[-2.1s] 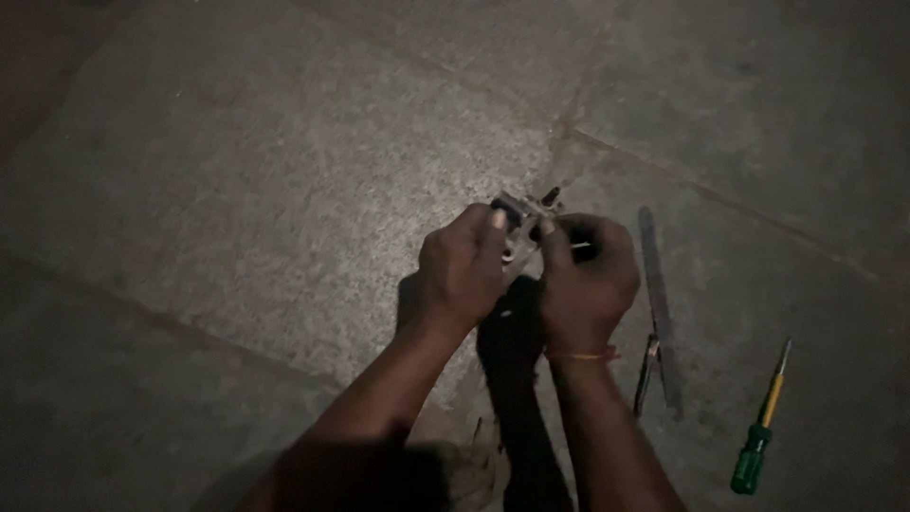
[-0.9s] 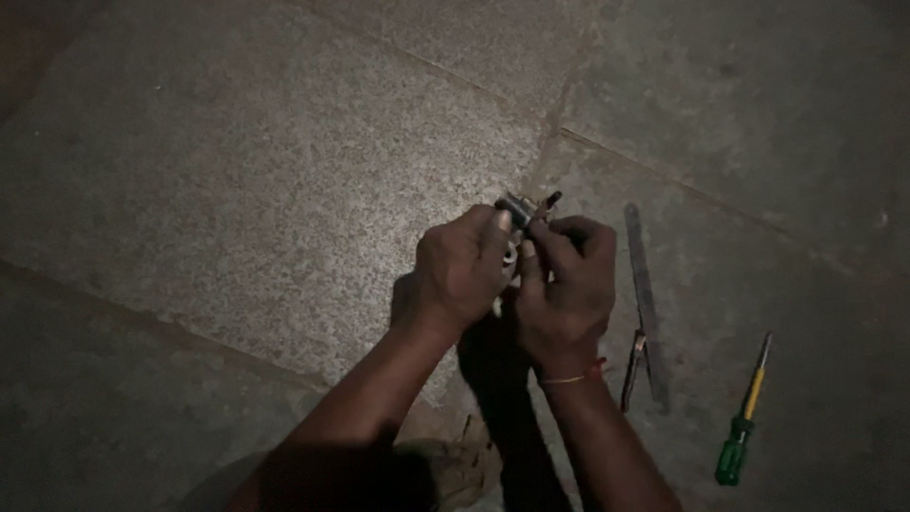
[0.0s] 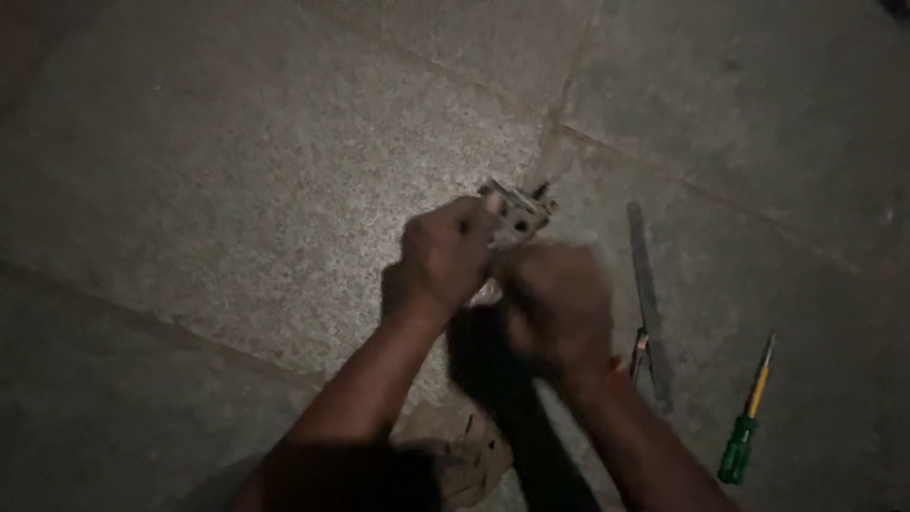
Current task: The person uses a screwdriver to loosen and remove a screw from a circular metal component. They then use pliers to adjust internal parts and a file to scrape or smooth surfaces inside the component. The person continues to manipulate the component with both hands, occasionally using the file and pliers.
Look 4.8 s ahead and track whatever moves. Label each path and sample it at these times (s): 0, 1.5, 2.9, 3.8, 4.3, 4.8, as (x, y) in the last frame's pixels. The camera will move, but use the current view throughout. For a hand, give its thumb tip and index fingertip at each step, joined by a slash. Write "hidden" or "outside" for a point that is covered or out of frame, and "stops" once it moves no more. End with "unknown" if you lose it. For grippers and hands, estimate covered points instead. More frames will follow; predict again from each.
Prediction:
circular cast metal component: (509, 220) (517, 237) (518, 227) (517, 223) (515, 235) (515, 233)
small dark-handled metal tool: (637, 358) (637, 358) (536, 260) (547, 254) (560, 258) (560, 268)
right hand: (515, 293)/(499, 275) (564, 356)/(568, 340) (541, 251)/(544, 235) (546, 259)/(551, 246) (560, 261)/(563, 247) (554, 265)/(556, 251)

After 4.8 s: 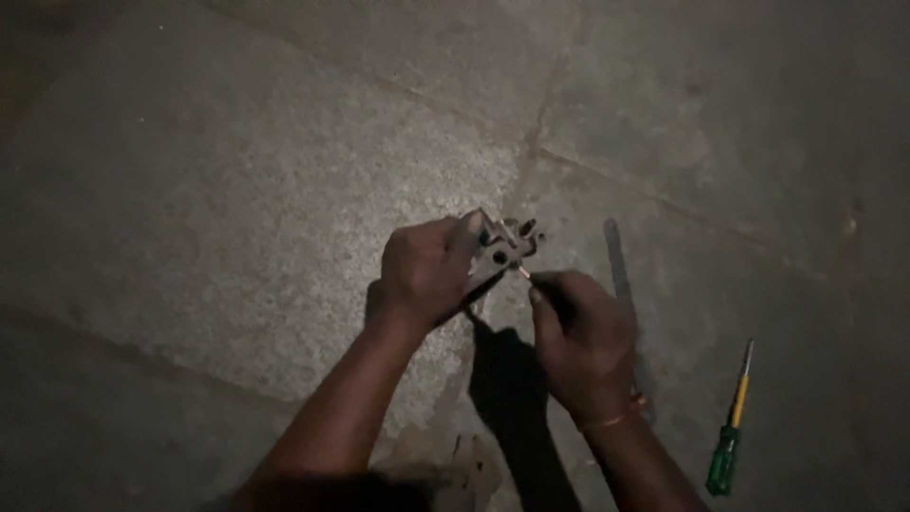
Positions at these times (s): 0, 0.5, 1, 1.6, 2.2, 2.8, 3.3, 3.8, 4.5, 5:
small dark-handled metal tool: (539, 287) (506, 278) (508, 278) (507, 281) (507, 295) (505, 293) (526, 299) (531, 297) (535, 281) (530, 281)
left hand: (481, 217)/(477, 228) (477, 210)/(476, 231) (478, 210)/(478, 232) (475, 212)/(480, 231) (455, 203)/(464, 220) (462, 213)/(462, 239) (458, 211)/(457, 234) (456, 208)/(455, 234) (493, 225)/(471, 258) (485, 222)/(472, 258)
right hand: (534, 284)/(535, 270) (507, 286)/(510, 269) (512, 289)/(513, 271) (513, 292)/(514, 273) (509, 309)/(516, 300) (512, 302)/(512, 285) (529, 311)/(532, 297) (534, 300)/(535, 291) (537, 282)/(542, 273) (535, 289)/(538, 276)

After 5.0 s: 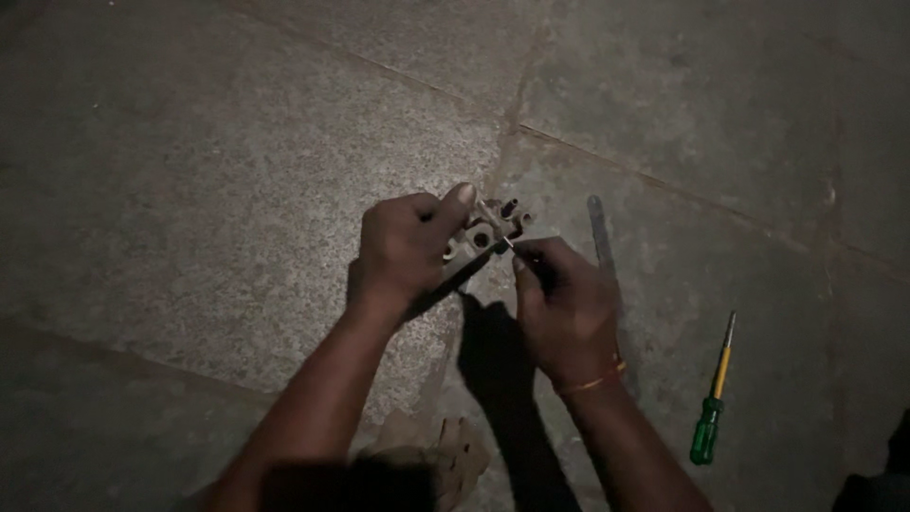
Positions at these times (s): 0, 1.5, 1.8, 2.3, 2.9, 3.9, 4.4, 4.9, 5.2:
circular cast metal component: (479, 238) (481, 238) (466, 245) (468, 233) (469, 253) (482, 251) (476, 243) stops
small dark-handled metal tool: (522, 256) (553, 297) (529, 237) (504, 226) (547, 308) (533, 256) (507, 246) stops
left hand: (471, 192)/(459, 233) (474, 188)/(450, 234) (440, 176)/(453, 220) (485, 270)/(444, 225) (477, 280)/(445, 247) (490, 282)/(457, 251) (493, 267)/(460, 246) (490, 266)/(459, 241) (486, 265)/(455, 240)
right hand: (528, 265)/(531, 250) (550, 299)/(553, 297) (532, 243)/(529, 238) (506, 232)/(513, 228) (543, 306)/(549, 299) (534, 264)/(545, 259) (506, 246)/(521, 236) stops

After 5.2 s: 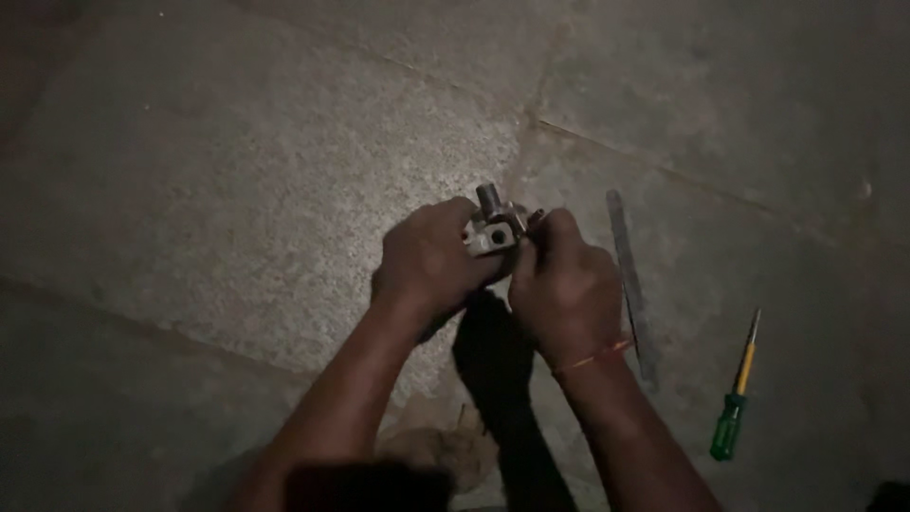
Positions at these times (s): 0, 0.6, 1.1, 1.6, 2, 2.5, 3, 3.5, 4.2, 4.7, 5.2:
small dark-handled metal tool: (525, 233) (547, 228) (552, 252) (509, 235) (509, 237) (501, 236) (523, 245) (514, 226) (546, 244) (535, 242) (538, 241)
left hand: (505, 254)/(474, 230) (507, 257)/(473, 228) (510, 255)/(478, 218) (510, 248)/(478, 218) (506, 246)/(476, 216) (496, 234)/(475, 207) (505, 256)/(476, 226) (511, 248)/(477, 213) (510, 253)/(477, 217) stops
right hand: (522, 232)/(536, 221) (548, 231)/(554, 226) (549, 265)/(558, 260) (509, 240)/(518, 235) (513, 245)/(519, 234) (499, 244)/(502, 237) (520, 242)/(528, 232) (515, 231)/(525, 224) (544, 261)/(550, 250) (540, 243)/(545, 230) (545, 247)/(550, 233)

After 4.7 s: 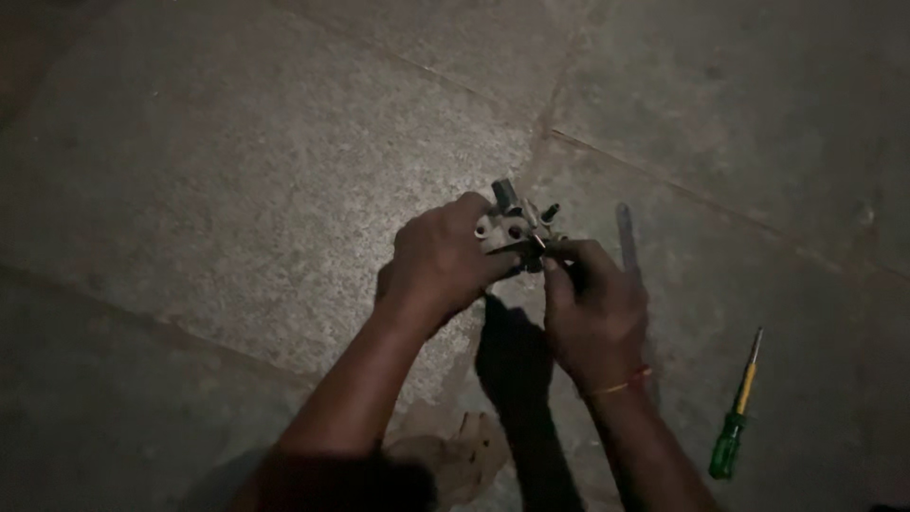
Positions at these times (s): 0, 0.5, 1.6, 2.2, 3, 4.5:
small dark-handled metal tool: (547, 253) (550, 253) (528, 225) (538, 232) (534, 237) (544, 238)
left hand: (521, 260)/(487, 226) (524, 265)/(487, 225) (482, 229)/(489, 219) (496, 250)/(497, 220) (489, 239)/(489, 224) (521, 261)/(492, 223)
right hand: (553, 255)/(557, 241) (558, 259)/(563, 245) (559, 240)/(573, 226) (565, 232)/(577, 228) (559, 246)/(549, 223) (560, 241)/(560, 245)

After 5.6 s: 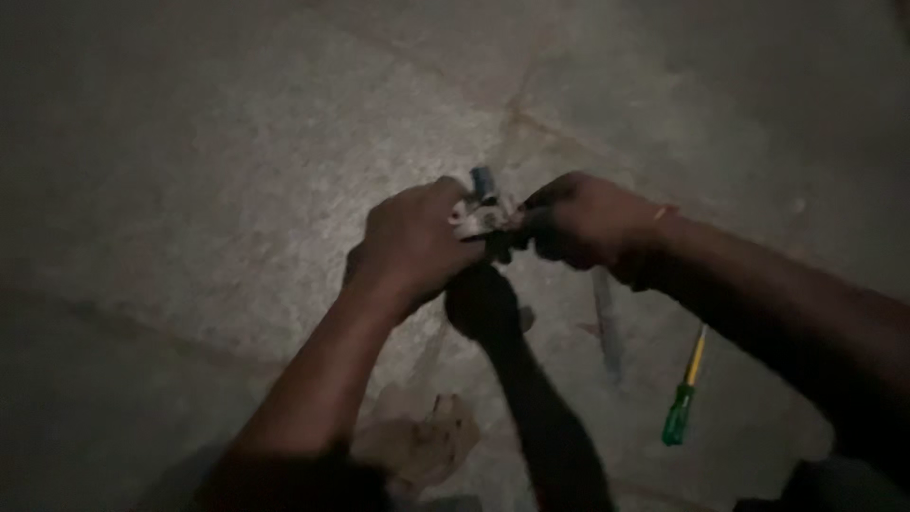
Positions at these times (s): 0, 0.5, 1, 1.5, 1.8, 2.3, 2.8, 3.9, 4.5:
small dark-handled metal tool: (518, 218) (509, 218) (499, 214) (506, 213) (510, 213) (569, 347) (599, 333) stops
brown cloth rag: (419, 441) (419, 441) (419, 441) (419, 441) (419, 441) (419, 441) (409, 436) (395, 365) (415, 360)
left hand: (485, 248)/(464, 212) (491, 245)/(460, 217) (459, 238)/(456, 205) (467, 235)/(455, 208) (484, 247)/(461, 212) (487, 251)/(457, 201) (480, 251)/(455, 206) (454, 235)/(452, 203) (455, 222)/(457, 201)
right hand: (517, 221)/(520, 245) (503, 221)/(517, 230) (521, 228)/(519, 218) (514, 240)/(504, 231) (497, 214)/(511, 226) (565, 352)/(570, 334) (466, 387)/(465, 395) (458, 252)/(475, 201) (443, 280)/(459, 200)

